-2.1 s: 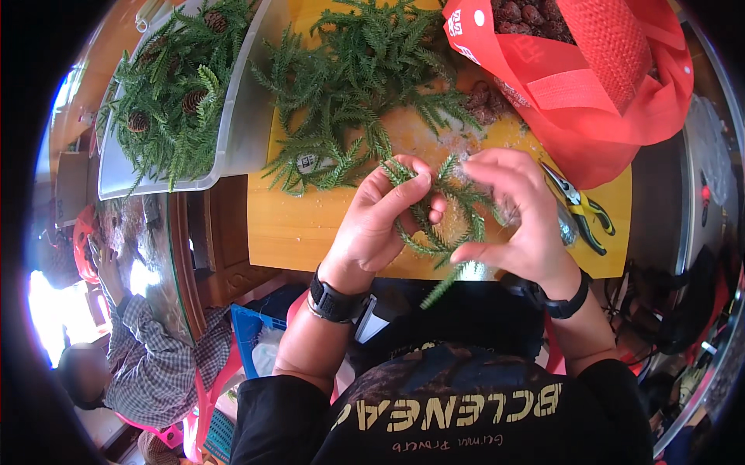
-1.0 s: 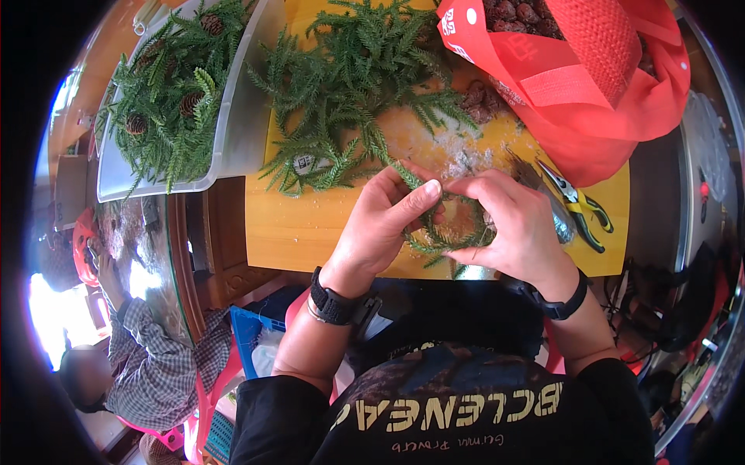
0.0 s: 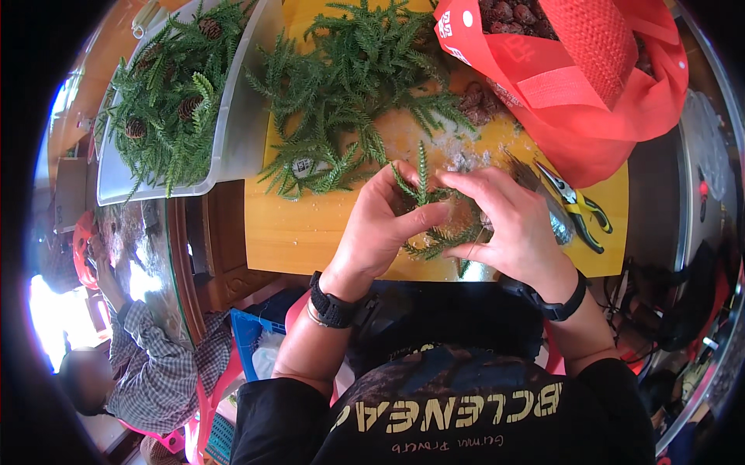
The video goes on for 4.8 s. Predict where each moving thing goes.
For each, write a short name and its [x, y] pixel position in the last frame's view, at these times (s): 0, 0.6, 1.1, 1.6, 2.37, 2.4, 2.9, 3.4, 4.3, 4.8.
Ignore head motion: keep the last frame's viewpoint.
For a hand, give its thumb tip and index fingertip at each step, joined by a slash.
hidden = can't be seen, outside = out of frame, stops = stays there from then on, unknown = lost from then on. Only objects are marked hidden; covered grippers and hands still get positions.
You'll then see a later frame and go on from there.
small green artificial pine wreath: [445, 217] [444, 210] [438, 204] [432, 198] [439, 207] [440, 208] [440, 207] [440, 209] [435, 209] [428, 207]
small brown pine cone: [488, 220] [500, 196] [489, 195] [468, 204] [464, 210] [464, 209] [464, 207] [463, 204] [464, 199] [453, 192]
left hand: [443, 211]/[424, 179] [441, 200]/[439, 176] [419, 180]/[418, 165] [429, 193]/[426, 175] [435, 211]/[442, 201] [437, 213]/[442, 203] [435, 211]/[442, 202] [439, 208]/[433, 195] [453, 216]/[438, 194] [449, 212]/[430, 190]
right hand: [455, 252]/[448, 179] [449, 249]/[473, 159] [490, 212]/[472, 154] [462, 219]/[466, 181] [458, 223]/[467, 153] [458, 222]/[466, 155] [462, 223]/[467, 165] [462, 225]/[459, 168] [472, 214]/[470, 179] [473, 208]/[459, 166]

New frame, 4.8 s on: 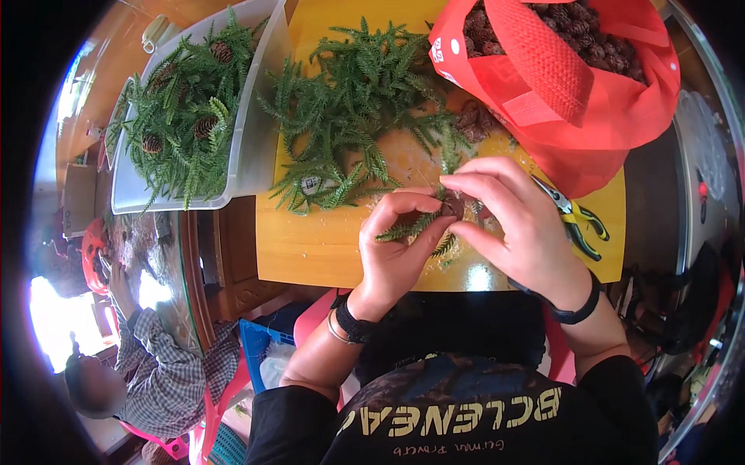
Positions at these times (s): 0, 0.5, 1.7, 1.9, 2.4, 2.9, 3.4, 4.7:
small green artificial pine wreath: [428, 221] [440, 226] [457, 243] [452, 241] [454, 245] [460, 255] [463, 253] [432, 310]
small brown pine cone: [452, 206] [457, 212] [465, 227] [462, 226] [469, 231] [479, 244] hidden [432, 302]
yellow and black needle-nose pliers: [569, 213] [569, 213] [569, 213] [569, 213] [569, 213] [569, 213] [569, 213] [588, 222]
left hand: [449, 225]/[430, 205] [453, 224]/[441, 205] [461, 241]/[453, 219] [457, 235]/[448, 217] [463, 242]/[449, 222] [472, 256]/[460, 237] [468, 252]/[460, 238] [422, 312]/[410, 253]
right hand: [471, 220]/[455, 182] [472, 219]/[462, 179] [469, 220]/[479, 207] [465, 212]/[477, 203] [470, 225]/[479, 214] [483, 237]/[494, 230] [488, 235]/[488, 229] [606, 243]/[611, 222]

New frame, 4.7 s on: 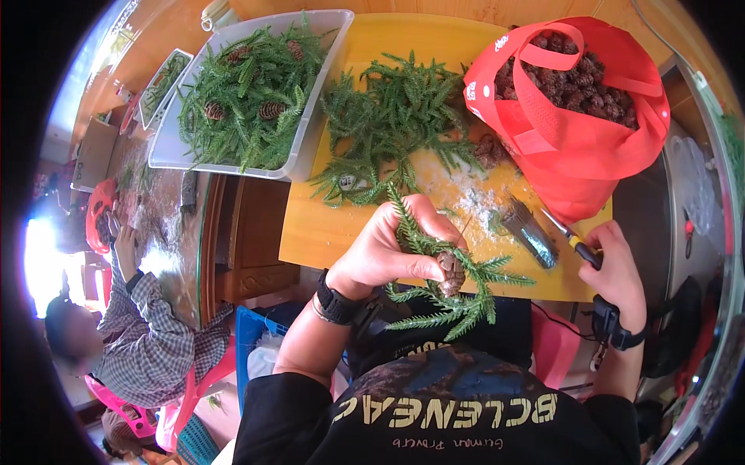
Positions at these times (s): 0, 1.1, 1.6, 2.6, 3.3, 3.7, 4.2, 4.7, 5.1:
small green artificial pine wreath: [448, 279] [454, 315] [463, 275] [464, 270] [469, 296] [464, 297] [484, 261] [471, 315] [473, 293]
small brown pine cone: [449, 272] [454, 313] [471, 263] [468, 263] [482, 288] [477, 289] [479, 298] [480, 308] [485, 285]
yellow and black needle-nose pliers: [575, 243] [536, 272] [545, 251] [548, 233] [550, 250] stops
left hand: [441, 278]/[437, 234] [444, 318]/[460, 272] [471, 276]/[457, 236] [466, 265]/[463, 233] [483, 295]/[480, 262] [479, 293]/[475, 256] [478, 278]/[481, 257] [480, 304]/[476, 266] [481, 289]/[479, 265]
right hand: [590, 262]/[595, 245] [543, 284]/[562, 275] [551, 271]/[573, 267] [560, 255]/[570, 247] [504, 268]/[513, 255] [514, 273]/[512, 245] [519, 258]/[523, 243] [525, 269]/[524, 268] [520, 278]/[525, 249]

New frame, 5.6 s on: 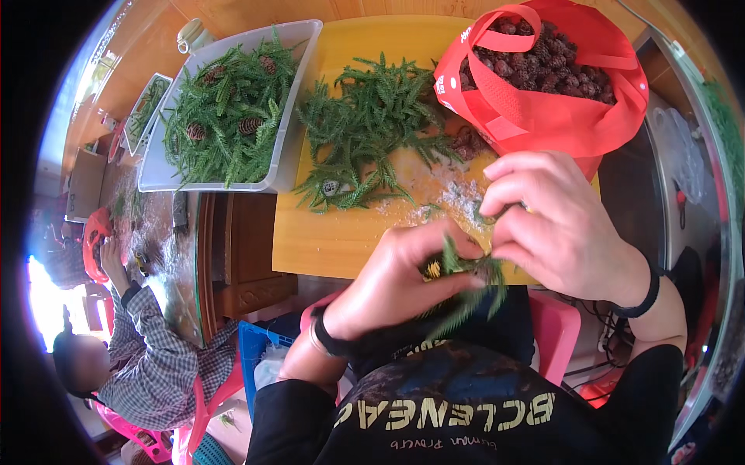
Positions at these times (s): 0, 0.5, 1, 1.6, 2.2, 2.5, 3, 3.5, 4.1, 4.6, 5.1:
small green artificial pine wreath: [466, 281] [461, 308] [478, 269] [468, 273] [461, 312] [466, 275] [464, 302] [462, 303] [466, 300] [461, 283] [469, 269]
small brown pine cone: [481, 274] [473, 305] hidden hidden [471, 309] [472, 304] [474, 297] [472, 300] [480, 294] [470, 281] [473, 273]
yellow and black needle-nose pliers: [530, 232] [530, 232] [530, 232] [530, 232] [530, 232] [530, 232] [530, 232] [530, 232] [530, 232] [530, 232] [532, 215]
left hand: [472, 282]/[470, 259] [471, 312]/[465, 268] [477, 292]/[475, 267] [467, 283]/[473, 263] [470, 313]/[466, 278] [469, 287]/[471, 265] [474, 306]/[470, 271] [472, 310]/[464, 274] [481, 302]/[477, 284] [466, 286]/[460, 255] [468, 272]/[459, 238]
right hand: [503, 247]/[513, 237] [519, 267]/[514, 251] [516, 263]/[523, 241] [506, 256]/[516, 235] [512, 273]/[518, 256] [517, 261]/[520, 237] [515, 267]/[521, 251] [517, 262]/[516, 245] [516, 262]/[524, 261] [542, 241]/[550, 197] [539, 251]/[548, 220]

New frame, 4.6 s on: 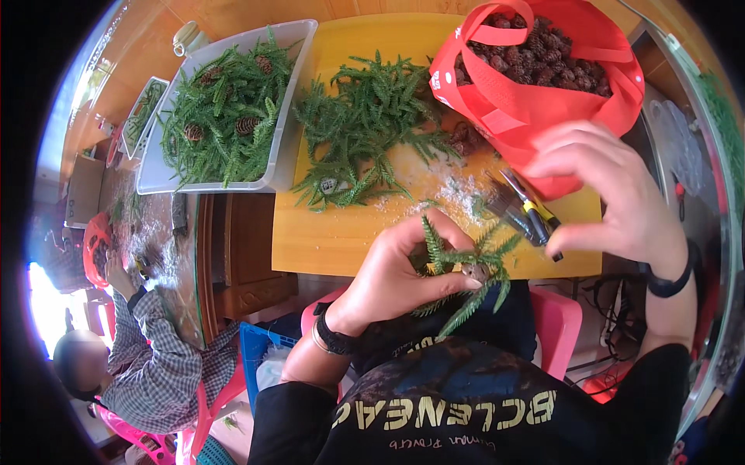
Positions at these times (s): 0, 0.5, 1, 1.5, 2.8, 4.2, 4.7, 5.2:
small green artificial pine wreath: [466, 276] [474, 261] [465, 253] [467, 250] [468, 258] [459, 269] [463, 291] [448, 293]
small brown pine cone: [475, 273] [477, 266] [460, 256] [462, 252] [466, 251] hidden hidden [446, 286]
yellow and black needle-nose pliers: [531, 209] [536, 209] [561, 213] [553, 244] [550, 248] [556, 266] [565, 290] [560, 313]
left hand: [470, 279]/[465, 247] [473, 264]/[463, 230] [457, 232]/[451, 216] [463, 233]/[461, 230] [461, 233]/[456, 212] [457, 259]/[444, 252] [465, 301]/[457, 289] [450, 281]/[417, 255]
right hand: [547, 234]/[555, 189] [543, 246]/[552, 215] [577, 239]/[564, 222] [568, 285]/[582, 273] [562, 275]/[580, 265] [580, 290]/[583, 282] [599, 282]/[577, 302] [611, 318]/[592, 352]

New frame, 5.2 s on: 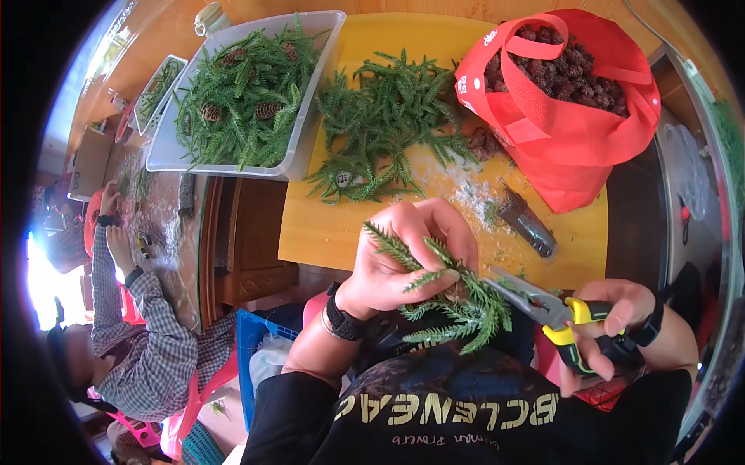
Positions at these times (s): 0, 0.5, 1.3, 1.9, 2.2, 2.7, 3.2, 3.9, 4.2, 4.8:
small green artificial pine wreath: [456, 298] [458, 281] [454, 277] [452, 278] [453, 278] [452, 279] [453, 279] [457, 276] [461, 271] [474, 230]
small brown pine cone: [455, 291] [458, 270] [450, 267] [449, 268] [448, 269] [449, 270] [451, 271] [457, 264] [463, 260] hidden
yellow and black needle-nose pliers: [563, 321] [544, 251] [538, 252] [538, 256] [536, 257] [536, 259] [535, 260] [537, 258] [542, 251] [562, 219]
left hand: [459, 286]/[427, 258] [456, 251]/[432, 240] [454, 246]/[430, 239] [446, 249]/[428, 236] [446, 244]/[426, 233] [448, 247]/[428, 236] [457, 262]/[456, 190] [461, 270]/[462, 205] [438, 243]/[469, 208] [478, 244]/[460, 172]
right hand: [612, 328]/[592, 361] [556, 294]/[572, 268] [551, 281]/[560, 267] [545, 285]/[560, 272] [544, 295]/[558, 279] [546, 290]/[560, 279] [545, 292]/[559, 280] [550, 294]/[576, 281] [557, 283]/[575, 271] [544, 265]/[543, 241]

